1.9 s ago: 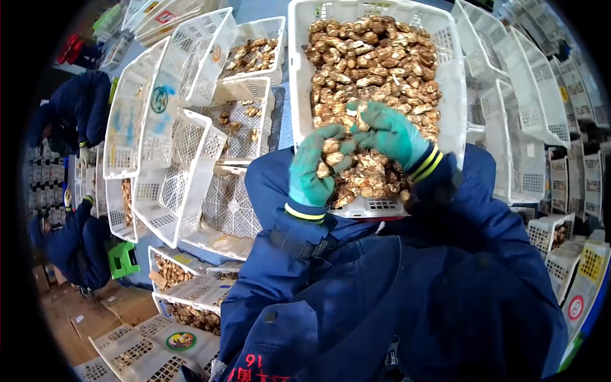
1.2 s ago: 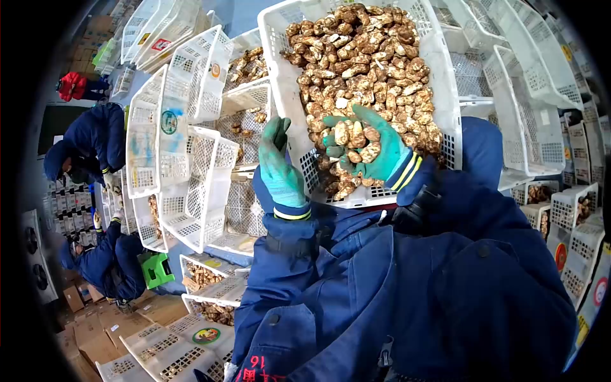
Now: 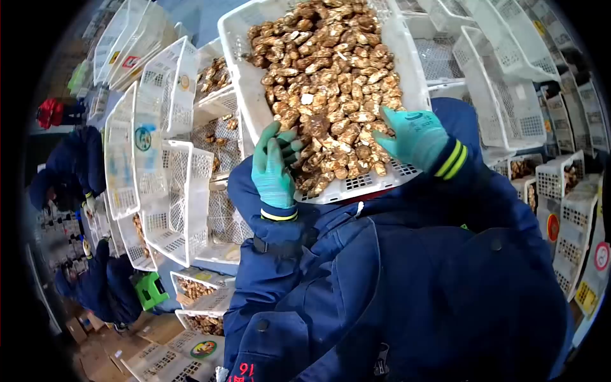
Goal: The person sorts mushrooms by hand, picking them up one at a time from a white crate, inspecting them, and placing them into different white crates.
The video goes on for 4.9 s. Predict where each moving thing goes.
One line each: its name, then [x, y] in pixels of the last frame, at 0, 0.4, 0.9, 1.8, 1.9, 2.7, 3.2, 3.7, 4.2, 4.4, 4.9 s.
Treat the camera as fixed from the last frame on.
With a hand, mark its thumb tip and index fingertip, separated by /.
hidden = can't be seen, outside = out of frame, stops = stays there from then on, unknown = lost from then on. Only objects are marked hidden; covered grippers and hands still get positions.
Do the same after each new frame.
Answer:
bunch of long brown mushrooms: hidden hidden [314, 153] [283, 158] [279, 157] [272, 151] [210, 173] hidden hidden hidden hidden
small white mushroom piece: [306, 98] [306, 98] [306, 98] [306, 98] [306, 98] [306, 98] [306, 98] [306, 98] [306, 98] [307, 108] [310, 136]
left hand: [272, 140]/[278, 126] [300, 141]/[309, 133] [319, 151]/[327, 138] [262, 146]/[292, 127] [259, 145]/[289, 128] [238, 152]/[266, 125] [187, 170]/[206, 156] [168, 126]/[187, 117] [288, 145]/[313, 137] [296, 145]/[319, 140] [300, 143]/[325, 137]
right hand: [380, 134]/[389, 115] [368, 136]/[382, 127] [326, 83]/[318, 70] [327, 144]/[337, 129] [328, 157]/[339, 142] [300, 151]/[295, 138] [347, 134]/[346, 128] [353, 111]/[351, 104] [317, 97]/[302, 88] [309, 106]/[300, 97] [344, 107]/[341, 105]

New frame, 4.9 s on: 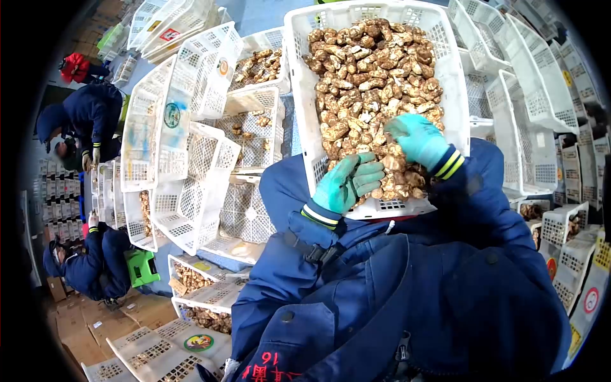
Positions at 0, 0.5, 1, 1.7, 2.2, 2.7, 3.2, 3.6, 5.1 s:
small white mushroom piece: [355, 151] [353, 180] [354, 181] hidden hidden hidden hidden hidden hidden
round mottled mushroom: hidden hidden hidden [357, 157] [349, 168] [357, 167] [255, 170] [238, 171] [194, 182]
left hand: [350, 157]/[372, 156] [353, 158]/[373, 155] [356, 160]/[374, 157] [343, 158]/[349, 139] [332, 146]/[358, 147] [351, 164]/[355, 148] [221, 169]/[244, 155] [223, 179]/[217, 163] [192, 186]/[205, 175]
right hand: [394, 131]/[390, 128] [378, 105]/[378, 93] [358, 116]/[363, 98] [360, 154]/[352, 142] [395, 66]/[375, 46] [400, 72]/[398, 54] [411, 118]/[405, 120] [408, 121]/[404, 123] [405, 129]/[400, 124]

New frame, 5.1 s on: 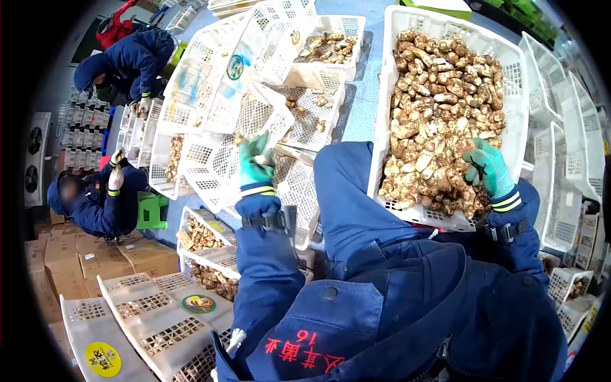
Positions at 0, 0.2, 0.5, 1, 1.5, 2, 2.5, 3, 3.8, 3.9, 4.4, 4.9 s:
small white mushroom piece: hidden [337, 176] [410, 183] hidden hidden hidden hidden hidden hidden hidden hidden hidden
bunch of plump brown mushrooms: hidden hidden [451, 153] [413, 171] [411, 183] [407, 177] [410, 173] [410, 181] [409, 183] [411, 180] [410, 178] [405, 179]
left hand: [245, 141]/[260, 134] [334, 153]/[350, 140] [405, 144]/[433, 162] [409, 150]/[426, 149] [420, 161]/[430, 169] [410, 146]/[426, 140] [410, 146]/[424, 138] [414, 156]/[429, 150] [422, 164]/[429, 152] [427, 170]/[432, 156] [417, 152]/[423, 135] [406, 148]/[423, 149]
right hand: [471, 149]/[465, 143] [466, 150]/[459, 141] [449, 163]/[447, 140] [486, 138]/[485, 125] [470, 76]/[474, 62] [484, 108]/[480, 99] [438, 162]/[437, 152] [470, 90]/[463, 66] [470, 105]/[472, 94] [472, 115]/[474, 104] [462, 129]/[458, 115] [435, 135]/[432, 123]

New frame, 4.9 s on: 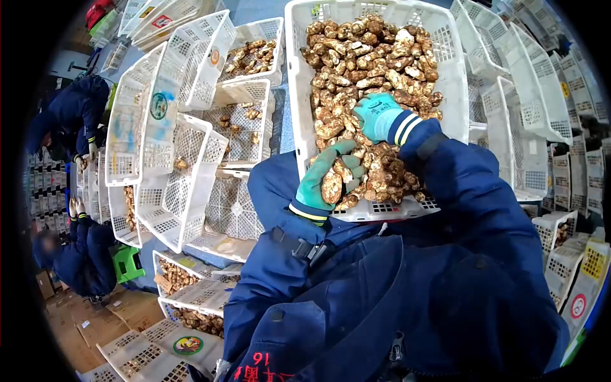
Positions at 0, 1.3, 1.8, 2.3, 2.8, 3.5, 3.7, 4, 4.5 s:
bunch of plump brown mushrooms: [335, 183] [341, 188] [342, 189] [341, 190] [342, 191] [343, 188] [345, 185] [345, 184] [349, 176]
left hand: [327, 153]/[348, 146] [335, 155]/[354, 161] [337, 158]/[357, 164] [338, 159]/[357, 167] [341, 162]/[359, 166] [338, 159]/[358, 146] [340, 155]/[357, 144] [336, 156]/[356, 144] [335, 151]/[356, 142]
right hand: [364, 124]/[360, 112] [370, 151]/[368, 139] [374, 158]/[373, 147] [376, 160]/[380, 152] [399, 155]/[391, 147] [405, 100]/[405, 89] [401, 104]/[407, 89] [389, 98]/[402, 93] [368, 112]/[371, 100]

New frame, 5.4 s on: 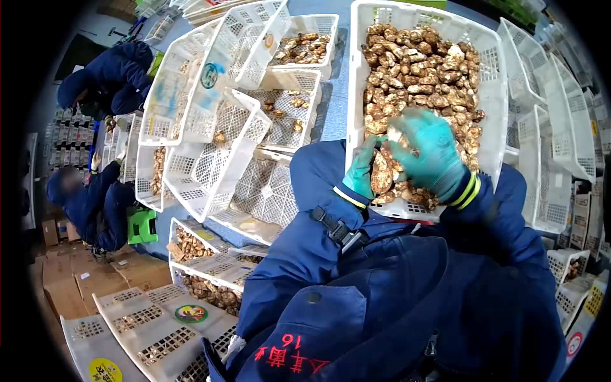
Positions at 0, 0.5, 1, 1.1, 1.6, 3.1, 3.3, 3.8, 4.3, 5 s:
bunch of plump brown mushrooms: [386, 168] [378, 164] [257, 133] [249, 85] hidden hidden hidden hidden hidden hidden
left hand: [369, 140]/[394, 137] [354, 136]/[387, 131] [229, 118]/[251, 107] [221, 80]/[246, 71] [278, 85]/[312, 83] [389, 144]/[407, 140] [387, 144]/[405, 140] [393, 147]/[409, 144] [403, 156]/[421, 158] [406, 164]/[419, 159]
right hand: [399, 139]/[400, 118] [415, 139]/[405, 120] [457, 144]/[448, 135] [461, 139]/[452, 131] [470, 129]/[464, 117] [512, 151]/[504, 141] [529, 222]/[528, 217] [476, 168]/[476, 146] [455, 161]/[459, 158] [449, 132]/[447, 119]

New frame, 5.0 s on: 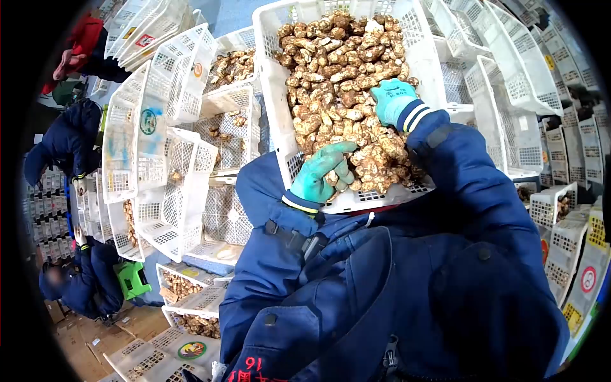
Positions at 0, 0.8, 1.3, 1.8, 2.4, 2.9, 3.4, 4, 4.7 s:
slender pale mushroom: [332, 178] [331, 170] [328, 166] [316, 152] [372, 135] [505, 211] [514, 178] [517, 183] hidden
left hand: [337, 157]/[352, 148] [321, 138]/[352, 144] [314, 137]/[342, 137] [282, 145]/[310, 124] [287, 135]/[325, 126] [299, 133]/[335, 128] stops
right hand: [383, 110]/[379, 97] [369, 105]/[374, 103] [369, 105]/[369, 100] [316, 164]/[314, 132] [377, 153]/[361, 133] [501, 211]/[502, 205] [521, 181]/[507, 166] [530, 174]/[507, 162] [494, 194]/[489, 188]

